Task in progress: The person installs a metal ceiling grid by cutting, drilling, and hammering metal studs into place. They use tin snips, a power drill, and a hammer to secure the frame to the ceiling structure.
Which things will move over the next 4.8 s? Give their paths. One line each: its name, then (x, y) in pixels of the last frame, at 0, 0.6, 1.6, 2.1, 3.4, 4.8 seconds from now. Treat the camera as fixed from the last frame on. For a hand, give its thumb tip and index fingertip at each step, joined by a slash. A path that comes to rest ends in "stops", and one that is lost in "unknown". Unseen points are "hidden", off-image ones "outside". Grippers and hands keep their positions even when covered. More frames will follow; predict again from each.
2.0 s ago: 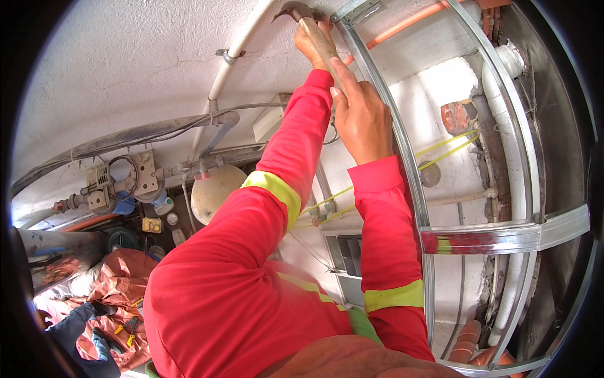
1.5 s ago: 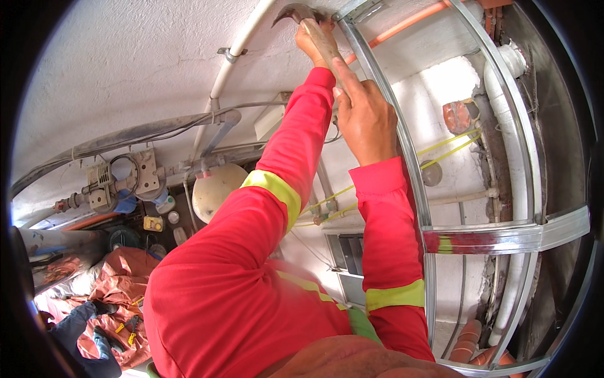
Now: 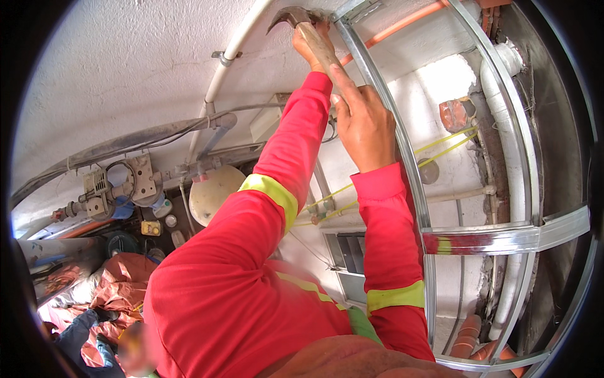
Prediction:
claw hammer with wooden handle: (323, 54) (322, 66) (320, 54) (322, 53) (337, 78) (284, 200)
left hand: (321, 18)/(317, 22) (318, 19)/(311, 21) (321, 18)/(320, 23) (322, 17)/(319, 20) (322, 19)/(322, 22) (312, 15)/(305, 18)
right hand: (338, 101)/(336, 68) (342, 121)/(340, 87) (337, 102)/(334, 71) (339, 101)/(334, 69) (350, 139)/(355, 105) (294, 232)/(294, 213)

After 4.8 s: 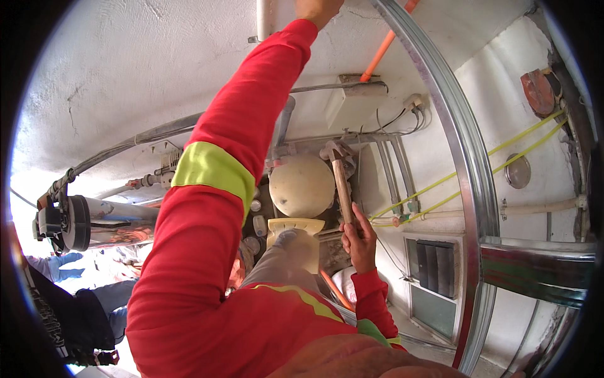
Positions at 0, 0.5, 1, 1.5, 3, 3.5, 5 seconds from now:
claw hammer with wooden handle: (342, 187) (344, 137) (327, 52) (322, 58) (332, 40) (329, 40) (335, 48)
right hand: (347, 225)/(353, 204) (345, 164)/(335, 152) (338, 68)/(318, 55) (330, 75)/(309, 61) (337, 54)/(324, 45) (336, 51)/(324, 43) (340, 58)/(325, 50)

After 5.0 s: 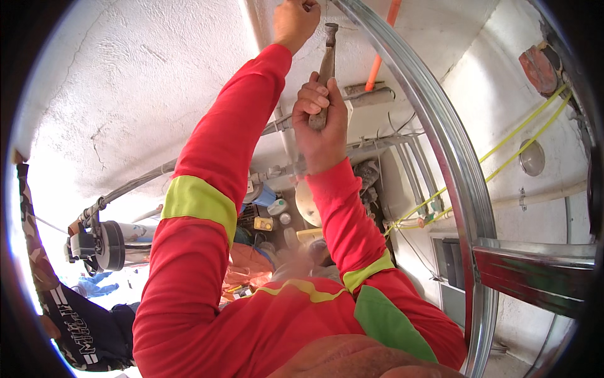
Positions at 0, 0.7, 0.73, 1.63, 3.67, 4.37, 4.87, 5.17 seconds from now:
claw hammer with wooden handle: (327, 70) (329, 63) (329, 64) (332, 62) (381, 243) (387, 304) (369, 330) (365, 327)
long yellow flexible hose: (440, 202) (440, 202) (440, 202) (440, 202) (440, 202) (440, 202) (555, 209) (536, 227)
left hand: (316, 5)/(313, 4) (315, 9)/(316, 6) (315, 9)/(316, 5) (317, 7)/(319, 3) (331, 8)/(328, 10) (515, 138)/(506, 115) (531, 136)/(528, 133) (503, 161)/(502, 162)
right hand: (333, 79)/(318, 74) (336, 76)/(320, 71) (335, 76)/(320, 71) (334, 74)/(319, 70) (380, 262)/(374, 261) (380, 310)/(372, 311) (357, 332)/(354, 329) (349, 331)/(344, 326)

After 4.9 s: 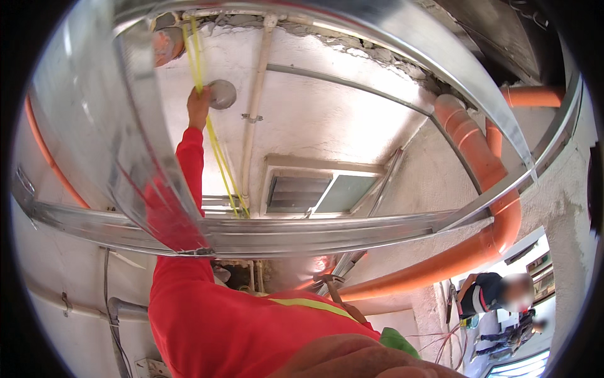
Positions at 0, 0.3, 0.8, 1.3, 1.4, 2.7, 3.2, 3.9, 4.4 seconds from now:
claw hammer with wooden handle: (335, 295) (331, 298) (363, 338) outside outside outside (419, 341) (402, 363) (414, 346)
long yellow flexible hose: (206, 118) (203, 135) (305, 233) (368, 308) (408, 316) (405, 316) (413, 337) (412, 274) (395, 349)
left hand: (207, 85)/(205, 86) (206, 129)/(208, 131) (308, 256)/(301, 263) (360, 319)/(352, 320) (406, 327)/(398, 329) (412, 325)/(404, 326) (465, 320)/(463, 319) (439, 277)/(428, 286) (438, 323)/(439, 313)
right hand: (334, 307)/(332, 308) (331, 314)/(327, 317) (352, 349)/(350, 347) outside outside (336, 375)/(334, 377) (413, 337)/(411, 332) (388, 354)/(388, 356) (403, 345)/(401, 340)

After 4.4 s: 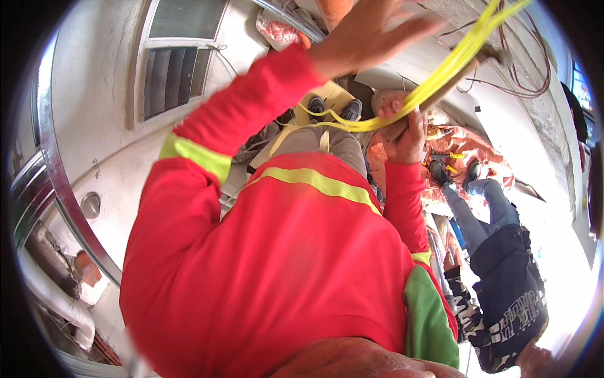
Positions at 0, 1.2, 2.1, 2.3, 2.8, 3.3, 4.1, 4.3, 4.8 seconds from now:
claw hammer with wooden handle: (439, 94) (387, 123) (400, 140) (416, 164) hidden hidden hidden hidden hidden
long yellow flexible hose: (425, 93) (346, 48) (355, 57) (378, 49) (380, 90) (354, 87) (328, 87) stops
cream plastic chair: (321, 106) (321, 106) (321, 106) (321, 106) (321, 106) (293, 126) (296, 129) (304, 135) (309, 132)
left hand: (439, 41)/(430, 5) (281, 89)/(276, 81) (301, 87)/(297, 83) (308, 83)/(305, 80) (353, 101)/(352, 93) (285, 149)/(274, 149) (275, 148)/(272, 155) (274, 151)/(271, 157) (277, 147)/(274, 155)
right hand: (416, 106)/(406, 95) (382, 146)/(389, 143) (399, 148)/(403, 145) (426, 170)/(429, 167) (354, 116)/(347, 101) (355, 91)/(356, 84) (335, 88)/(329, 83) (330, 88)/(324, 84) (327, 91)/(320, 88)

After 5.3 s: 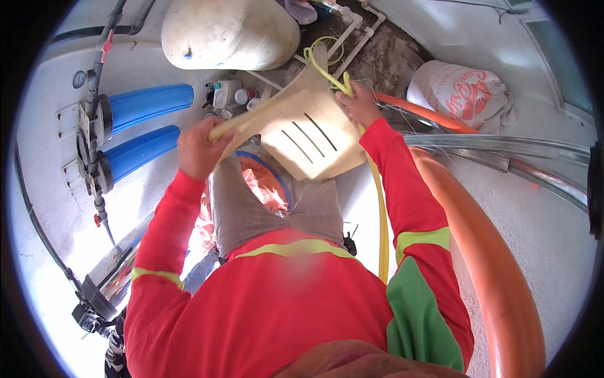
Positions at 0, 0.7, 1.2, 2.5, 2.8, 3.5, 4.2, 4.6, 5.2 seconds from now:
long yellow flexible hose: (370, 156) (394, 146) (482, 150) outside (402, 328) (410, 344) outside outside hidden
cream plastic chair: (294, 118) (275, 145) (267, 112) (282, 93) stops
left hand: (235, 132)/(221, 126) (211, 217)/(205, 212) (222, 98)/(208, 93) (368, 125)/(392, 111) (346, 20)/(361, 9) outside outside outside (435, 111)/(463, 124)
right hand: (337, 94)/(343, 88) (416, 78)/(413, 79) (482, 176)/(491, 133) unknown

